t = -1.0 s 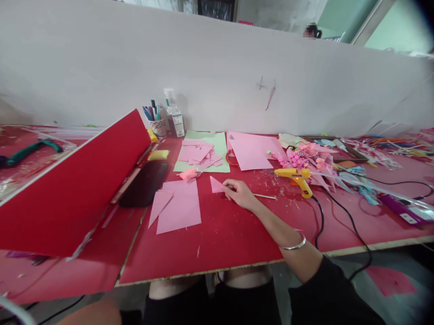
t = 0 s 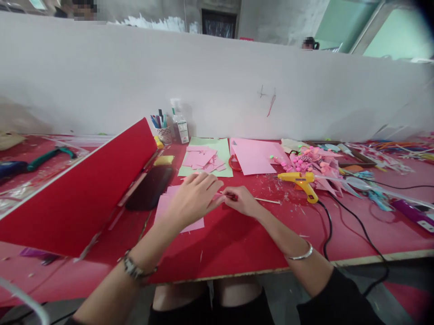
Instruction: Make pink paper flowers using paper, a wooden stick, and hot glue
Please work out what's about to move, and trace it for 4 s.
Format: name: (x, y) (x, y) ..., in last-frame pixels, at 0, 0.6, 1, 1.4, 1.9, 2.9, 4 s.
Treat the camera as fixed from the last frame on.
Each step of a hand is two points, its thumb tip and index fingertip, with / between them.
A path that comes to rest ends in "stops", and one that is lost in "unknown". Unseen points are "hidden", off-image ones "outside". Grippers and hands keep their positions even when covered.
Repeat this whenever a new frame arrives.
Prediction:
small folded pink paper: (221, 194) (224, 197) (222, 194) (217, 206) (223, 190) (221, 186) (223, 185)
pink paper sheet: (186, 219) (186, 219) (186, 219) (186, 219) (186, 219) (201, 227) (242, 245)
left hand: (223, 200)/(218, 195) (222, 194)/(218, 203) (221, 192)/(216, 202) (221, 193)/(214, 205) (222, 193)/(216, 209) (193, 286)/(201, 237) (217, 270)/(233, 250)
right hand: (225, 200)/(224, 203) (224, 188)/(227, 200) (223, 191)/(229, 205) (217, 201)/(227, 211) (225, 189)/(226, 203) (230, 187)/(225, 183) (257, 259)/(243, 255)

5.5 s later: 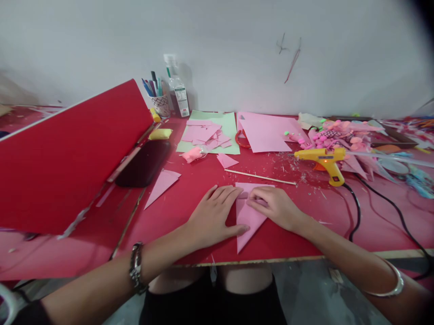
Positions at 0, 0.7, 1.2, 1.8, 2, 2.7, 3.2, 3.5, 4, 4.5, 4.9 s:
pink paper sheet: (248, 215) (249, 216) (249, 216) (250, 217) (251, 217) (252, 210) (254, 209) (253, 210) (245, 227) (254, 235) (249, 229)
left hand: (249, 229)/(244, 193) (249, 234)/(244, 194) (247, 240)/(240, 197) (244, 249)/(249, 215) (241, 252)/(249, 215) (240, 253)/(249, 213) (239, 253)/(248, 214) (244, 259)/(253, 219) (238, 276)/(249, 232) (237, 259)/(250, 242) (236, 250)/(241, 241)
right hand: (248, 202)/(253, 206) (245, 200)/(252, 204) (246, 200)/(254, 205) (247, 199)/(254, 204) (248, 199)/(250, 200) (273, 240)/(258, 232) (290, 207)/(279, 193) (267, 244)/(258, 214) (267, 263)/(251, 239) (269, 262)/(254, 234) (261, 249)/(254, 247)

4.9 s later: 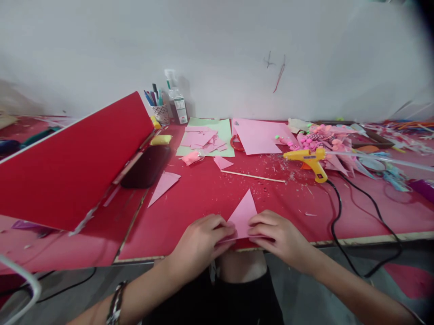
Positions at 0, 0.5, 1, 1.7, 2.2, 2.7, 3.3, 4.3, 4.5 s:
left hand: (232, 241)/(236, 233) (226, 232)/(217, 236) (224, 240)/(220, 239) (220, 246)/(244, 238) (219, 266)/(235, 236) (227, 249)/(237, 223) (227, 242)/(233, 235) (216, 232)/(239, 226) (219, 244)/(239, 232)
right hand: (253, 239)/(247, 238) (249, 227)/(249, 224) (253, 236)/(253, 236) (250, 224)/(258, 229) (255, 224)/(257, 229) (256, 235)/(247, 234) (254, 237)/(246, 235) (245, 222)/(256, 227) (244, 222)/(256, 227)

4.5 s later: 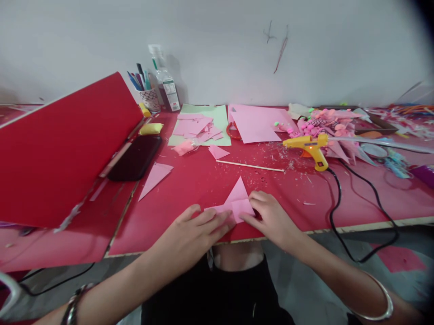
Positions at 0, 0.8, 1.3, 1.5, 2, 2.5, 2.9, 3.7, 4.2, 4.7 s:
pink paper sheet: (236, 205) (234, 208) (234, 209) (235, 209) (227, 210) (234, 200) stops
pink paper strip: hidden hidden hidden hidden hidden hidden hidden (243, 205) (251, 203) (253, 206)
left hand: (214, 236)/(235, 223) (190, 243)/(214, 234) (185, 245)/(211, 236) (186, 245)/(213, 236) (216, 218)/(222, 206) (227, 198)/(229, 188) (228, 196)/(231, 184) (228, 198)/(231, 182) (236, 201)/(232, 181) (241, 202)/(233, 180)
right hand: (240, 213)/(253, 218) (270, 225)/(242, 224) (283, 221)/(260, 218) (269, 214)/(252, 204) (241, 204)/(234, 207) (244, 178)/(238, 182) (242, 186)/(238, 183) (249, 198)/(245, 183) (249, 201)/(249, 189) (258, 207)/(250, 188)

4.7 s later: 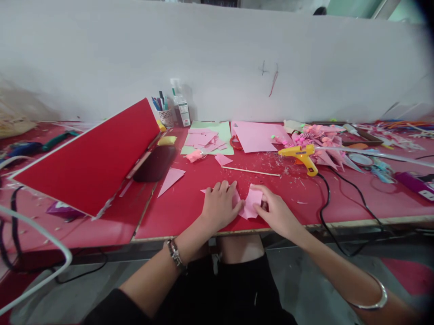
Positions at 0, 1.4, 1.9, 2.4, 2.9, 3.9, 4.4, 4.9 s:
pink paper sheet: (236, 200) (226, 194) (230, 190) (240, 221) (234, 210) stops
pink paper strip: (253, 201) (209, 135) stops
left hand: (243, 200)/(236, 183) (202, 141)/(202, 150) (215, 181)/(230, 163) (225, 238)/(239, 220) (226, 226)/(227, 224) (218, 211)/(211, 221) (217, 212)/(220, 203) (214, 222)/(231, 198)
right hand: (257, 205)/(251, 188) (233, 207)/(237, 174) (244, 199)/(237, 194) (250, 211)/(241, 213) (250, 215)/(248, 219) (248, 203)/(252, 210) (247, 201)/(252, 208) (247, 200)/(247, 200)

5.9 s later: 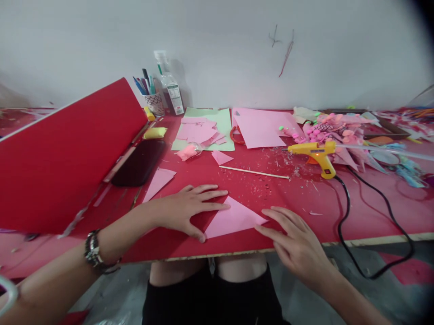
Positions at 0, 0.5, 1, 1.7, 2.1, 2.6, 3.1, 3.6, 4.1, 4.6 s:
pink paper sheet: (233, 218) (234, 218) (236, 235) (240, 228) (235, 218) (235, 222) (227, 210) (228, 174) (214, 172) (218, 171)
left hand: (207, 241)/(230, 207) (207, 240)/(230, 207) (229, 260)/(236, 236) (201, 206)/(195, 214) (215, 205)/(208, 207) (223, 207)/(208, 225) (210, 196)/(196, 212) (196, 175)/(204, 172) (215, 171)/(220, 168) (222, 180)/(224, 168)
right hand: (276, 235)/(256, 227) (288, 235)/(271, 222) (251, 254)/(243, 249) (259, 212)/(260, 218) (252, 202)/(250, 208) (238, 204)/(238, 209) (250, 191)/(246, 191) (246, 170)/(248, 181) (215, 195)/(213, 153) (228, 173)/(223, 167)

